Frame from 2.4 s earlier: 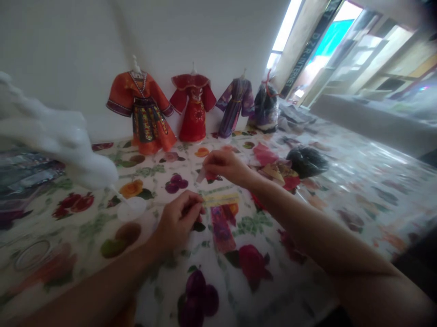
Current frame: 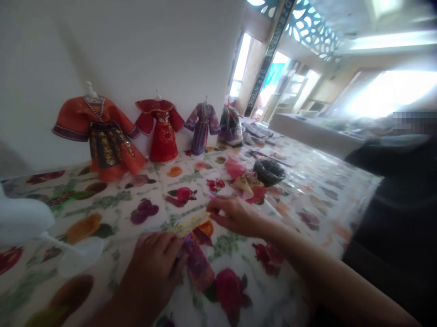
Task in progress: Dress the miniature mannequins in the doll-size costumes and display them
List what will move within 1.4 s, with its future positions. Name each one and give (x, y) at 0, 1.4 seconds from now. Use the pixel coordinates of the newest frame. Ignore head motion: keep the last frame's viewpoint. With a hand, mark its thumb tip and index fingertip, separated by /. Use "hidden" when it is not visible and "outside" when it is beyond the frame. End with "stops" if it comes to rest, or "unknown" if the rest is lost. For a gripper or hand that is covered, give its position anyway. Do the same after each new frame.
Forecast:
pink and yellow doll skirt: (247, 185) (247, 170)
left hand: (181, 252)/(184, 246) (184, 260)/(191, 253)
right hand: (213, 212)/(210, 212) (281, 119)/(275, 122)

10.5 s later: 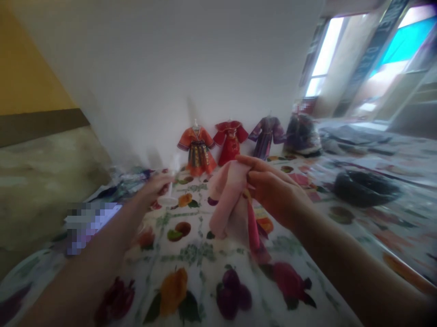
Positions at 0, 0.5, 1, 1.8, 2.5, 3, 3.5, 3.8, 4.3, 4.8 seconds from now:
white miniature mannequin: (168, 178) (205, 163) (234, 187) (217, 183) (203, 180) (197, 179) (201, 177) (200, 178) (205, 187) (205, 187)
pink and yellow doll skirt: (236, 204) (243, 225) (252, 228) (246, 227) (248, 219) (246, 244) (237, 228) (253, 253) (249, 217) (260, 215)
left hand: (175, 176)/(175, 178) (206, 201)/(199, 206) (233, 228)/(226, 227) (222, 179)/(221, 167) (213, 187)/(210, 174) (210, 186)/(209, 183) (209, 184)/(211, 185) (212, 194)/(211, 184) (170, 173)/(165, 160) (243, 227)/(249, 218)
right hand: (248, 174)/(237, 159) (235, 179)/(228, 174) (237, 183)/(230, 179) (228, 187)/(225, 188) (234, 180)/(229, 179) (210, 231)/(211, 232) (211, 230)/(214, 235) (216, 230)/(210, 227) (241, 178)/(233, 175) (274, 162)/(255, 144)

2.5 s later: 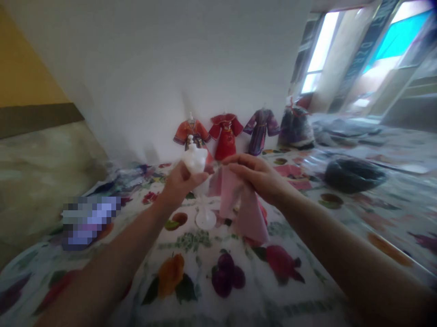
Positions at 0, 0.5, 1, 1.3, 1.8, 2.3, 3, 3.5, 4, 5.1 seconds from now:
pink and yellow doll skirt: (240, 202) (240, 229) (232, 215) (247, 237) (242, 200) (249, 193) (249, 200) (219, 231) (209, 238) (207, 238)
left hand: (207, 173)/(204, 161) (204, 171)/(203, 170) (203, 170)/(206, 172) (206, 179)/(206, 171) (163, 155)/(159, 144) (234, 206)/(239, 196) (259, 193)/(253, 189) (219, 201)/(205, 197) (191, 192)/(180, 204) (194, 216)/(194, 219)
right hand: (227, 165)/(222, 165) (206, 218)/(207, 219) (207, 218)/(210, 222) (212, 217)/(206, 214) (233, 164)/(226, 161) (262, 142)/(245, 127) unknown

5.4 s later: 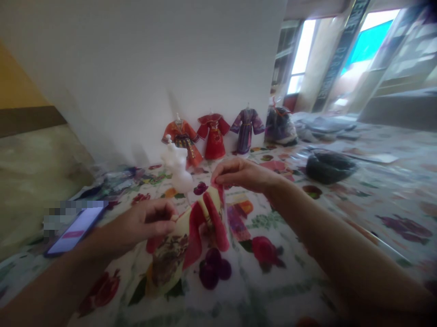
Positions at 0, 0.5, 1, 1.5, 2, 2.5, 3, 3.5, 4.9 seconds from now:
white miniature mannequin: (178, 168) (178, 168) (178, 168) (178, 168) (178, 168) (178, 168) (175, 169) (178, 176) (174, 229)
pink and yellow doll skirt: (193, 232) (202, 228) (210, 222) (178, 212) (182, 203) (186, 202) (185, 205) (188, 215) (172, 224)
left hand: (178, 224)/(171, 226) (180, 229)/(173, 220) (178, 205)/(178, 211) (157, 182)/(154, 186) (166, 167)/(166, 172) (174, 168)/(174, 168) (176, 169)/(177, 170) (174, 171)/(175, 174) (207, 231)/(208, 234)
right hand: (218, 182)/(214, 184) (219, 173)/(221, 178) (224, 170)/(223, 174) (207, 160)/(207, 164) (187, 155)/(191, 157) (174, 166)/(174, 165) (178, 165)/(175, 162) (184, 199)/(180, 177) (207, 220)/(197, 211)

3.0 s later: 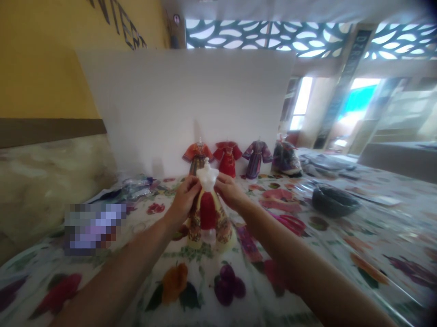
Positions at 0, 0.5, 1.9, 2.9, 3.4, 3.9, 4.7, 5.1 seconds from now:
white miniature mannequin: (208, 183) (212, 189) (199, 236) (209, 235) (207, 237) (204, 240) stops
pink and yellow doll skirt: (208, 216) (213, 225) (193, 233) (202, 250) (200, 248) (198, 250) (196, 245) (196, 244)
left hand: (204, 184)/(203, 184) (205, 185)/(204, 188) (224, 245)/(224, 248) (209, 237)/(210, 224) (201, 246)/(203, 247) (199, 252)/(197, 253) (199, 268)/(200, 274) (201, 271)/(203, 276)
right hand: (207, 181)/(202, 177) (210, 210)/(206, 191) (225, 235)/(216, 224) (224, 247)/(220, 241) (224, 250)/(217, 233) (223, 247)/(222, 250) (224, 253)/(221, 249) (221, 261)/(220, 250)

